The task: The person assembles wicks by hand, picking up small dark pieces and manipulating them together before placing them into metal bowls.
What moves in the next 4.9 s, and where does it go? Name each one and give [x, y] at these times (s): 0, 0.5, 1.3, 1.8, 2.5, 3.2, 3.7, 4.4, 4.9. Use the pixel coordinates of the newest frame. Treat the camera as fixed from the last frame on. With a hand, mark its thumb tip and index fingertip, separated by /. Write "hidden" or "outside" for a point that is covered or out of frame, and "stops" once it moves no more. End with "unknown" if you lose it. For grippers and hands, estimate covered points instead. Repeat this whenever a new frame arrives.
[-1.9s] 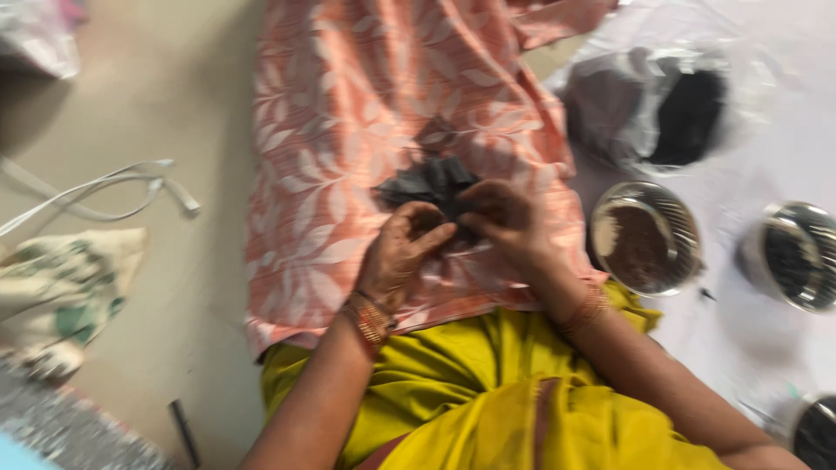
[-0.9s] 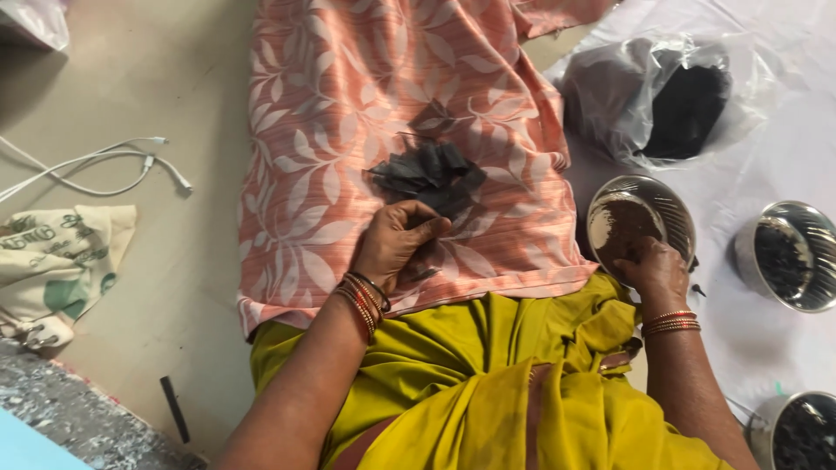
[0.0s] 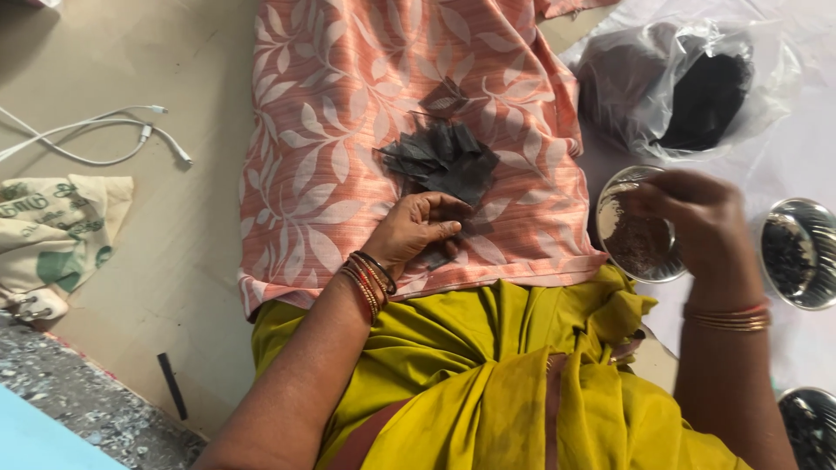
small black mesh wick piece: [447, 240] [454, 238] [453, 237] [455, 235] [454, 234] [455, 238] [458, 236] [470, 232] [466, 230]
right hand: [648, 194]/[644, 183] [464, 231]/[460, 221] [471, 228]/[459, 219] [471, 222]/[463, 213] [470, 220]/[460, 213] [469, 222]/[461, 213] [648, 197]/[654, 192] [542, 221]/[534, 192] [488, 240]/[486, 226]

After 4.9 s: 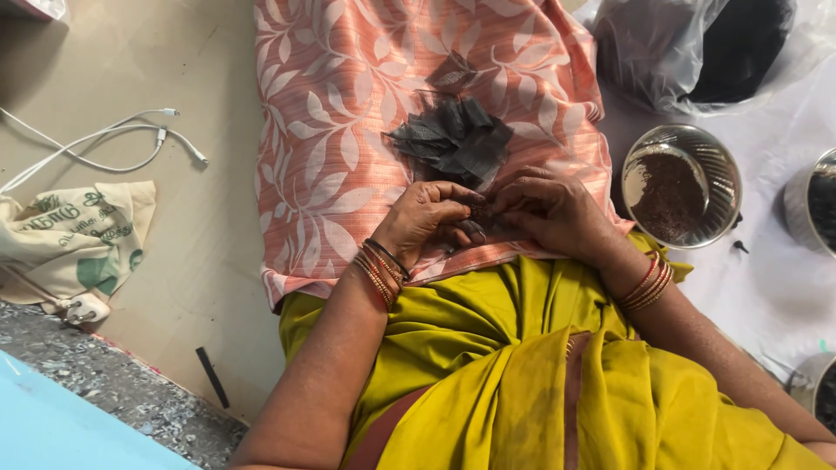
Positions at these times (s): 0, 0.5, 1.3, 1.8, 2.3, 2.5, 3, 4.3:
left hand: [467, 207]/[479, 202] [467, 206]/[468, 198] [471, 217]/[474, 213] [474, 215]/[463, 191] [466, 213]/[464, 186] [463, 217]/[474, 188] [474, 209]/[474, 199] [473, 207]/[474, 197]
right hand: [504, 221]/[501, 207] [504, 215]/[498, 206] [489, 216]/[484, 197] [483, 223]/[476, 207] [489, 212]/[484, 201] [496, 202]/[489, 195] [494, 206]/[487, 197] [494, 214]/[491, 205]

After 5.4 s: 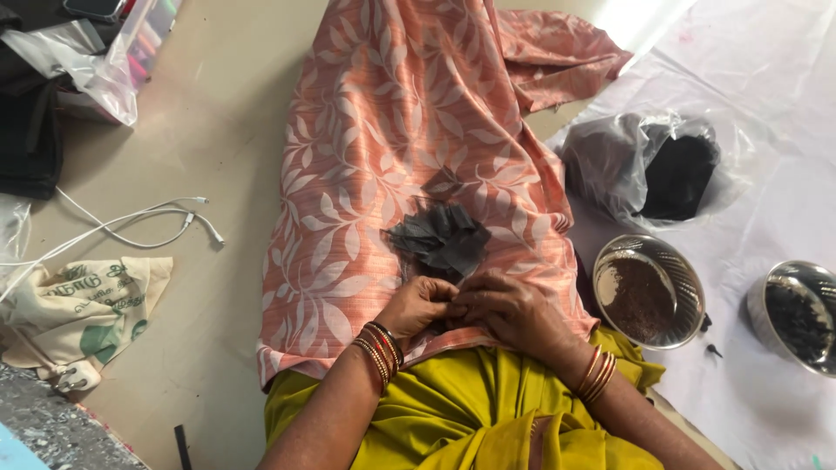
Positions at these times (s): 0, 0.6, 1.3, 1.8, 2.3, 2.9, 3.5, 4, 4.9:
small black mesh wick piece: [455, 305] [465, 312] [475, 297] [470, 300] [455, 296] [465, 305] [481, 315] [466, 296] [474, 300]
left hand: [463, 307]/[466, 305] [464, 317]/[466, 310] [464, 307]/[474, 299] [468, 302]/[469, 300] [459, 296]/[457, 306] [464, 306]/[464, 304] [477, 320]/[476, 316] [462, 292]/[463, 299] [470, 300]/[467, 300]
right hand: [475, 314]/[460, 305] [472, 311]/[476, 303] [475, 298]/[484, 315] [481, 293]/[481, 307] [466, 323]/[455, 295] [468, 311]/[480, 306] [490, 311]/[502, 318] [483, 317]/[479, 299] [480, 293]/[494, 308]

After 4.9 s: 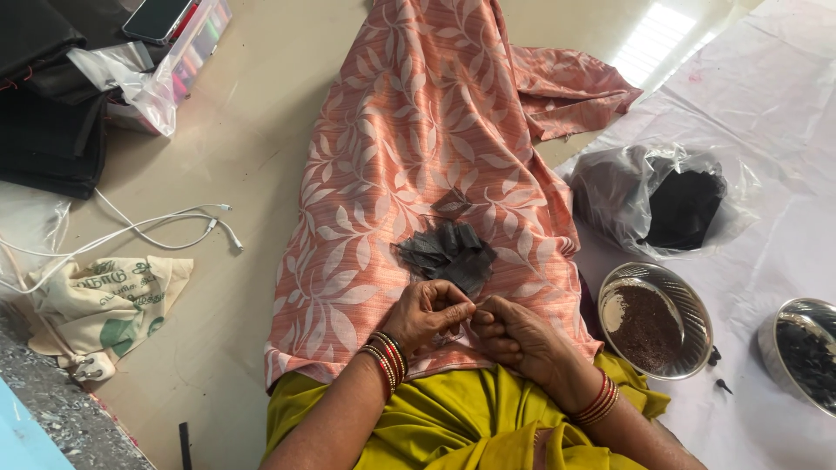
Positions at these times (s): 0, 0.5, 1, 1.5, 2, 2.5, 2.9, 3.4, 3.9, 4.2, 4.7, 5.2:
small black mesh wick piece: [475, 311] [460, 298] [464, 301] [472, 303] [463, 297] [460, 305] [465, 302] [467, 301] [470, 299] [471, 293] [469, 292] [462, 296]
left hand: [471, 309]/[469, 310] [456, 291]/[454, 306] [461, 299]/[459, 302] [467, 304]/[467, 297] [462, 295]/[461, 297] [458, 306]/[456, 307] [468, 302]/[462, 305] [466, 304]/[464, 308] [471, 302]/[471, 304] [474, 307]/[469, 296] [462, 280]/[466, 291] [463, 284]/[471, 302]
right hand: [482, 305]/[494, 320] [472, 319]/[466, 296] [470, 301]/[468, 313] [479, 298]/[496, 313] [472, 298]/[474, 317] [462, 323]/[465, 307] [469, 306]/[469, 297] [468, 296]/[471, 300] [468, 283]/[477, 305] [471, 277]/[475, 304] [474, 282]/[480, 288] [472, 309]/[466, 290]

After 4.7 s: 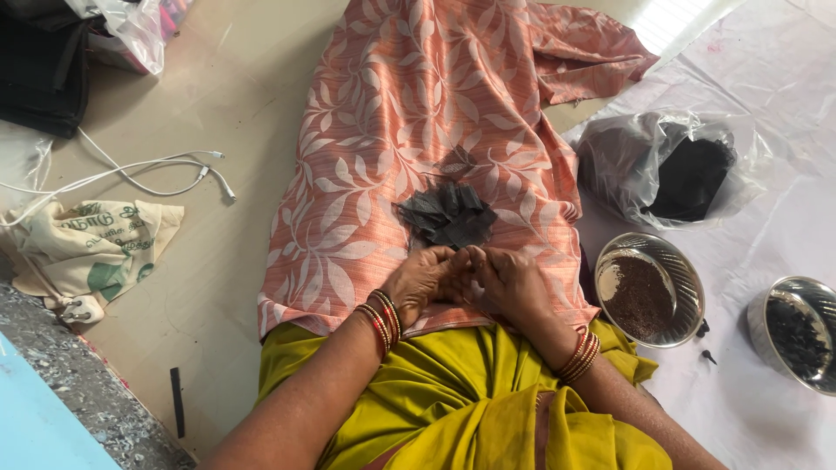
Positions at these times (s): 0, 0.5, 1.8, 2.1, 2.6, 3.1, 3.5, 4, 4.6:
left hand: [464, 253]/[467, 264] [464, 258]/[471, 277] [472, 264]/[470, 261] [466, 259]/[467, 261] [471, 271]/[475, 273] [473, 271]/[473, 277] [459, 255]/[463, 261] [464, 264]/[464, 269] [461, 265]/[460, 270]
right hand: [476, 256]/[481, 262] [473, 283]/[467, 263] [474, 247]/[472, 276] [477, 253]/[475, 256] [471, 256]/[473, 257] [472, 253]/[483, 268] [485, 263]/[466, 240] [468, 273]/[466, 257] [465, 278]/[476, 271]

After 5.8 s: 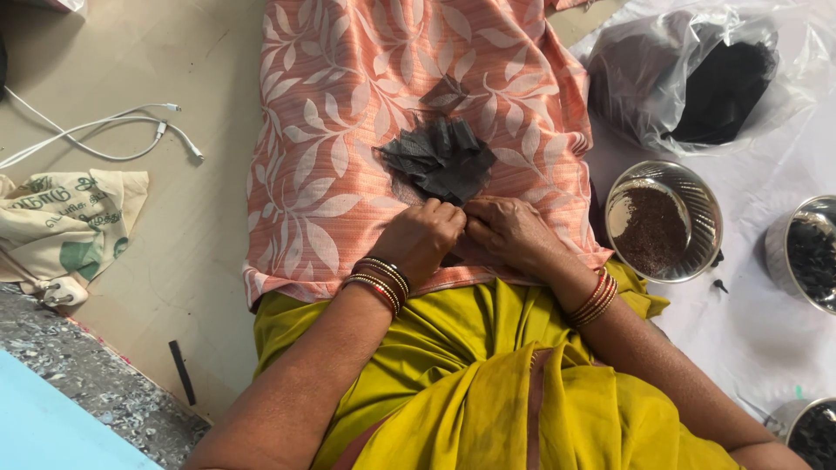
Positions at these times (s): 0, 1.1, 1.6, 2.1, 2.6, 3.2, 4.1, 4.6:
small black mesh wick piece: [464, 217] hidden [719, 293] [715, 285] [709, 263] [717, 282] stops
left hand: [448, 231]/[455, 223] [459, 226]/[470, 176] [466, 226]/[465, 195] [462, 222]/[459, 194] [455, 227]/[453, 197] stops
right hand: [468, 225]/[472, 221] [676, 197]/[653, 194] [719, 301]/[724, 301] [731, 303]/[723, 278] [708, 259]/[714, 255] [716, 281]/[718, 281] [717, 320]/[736, 310] [648, 309]/[667, 278]

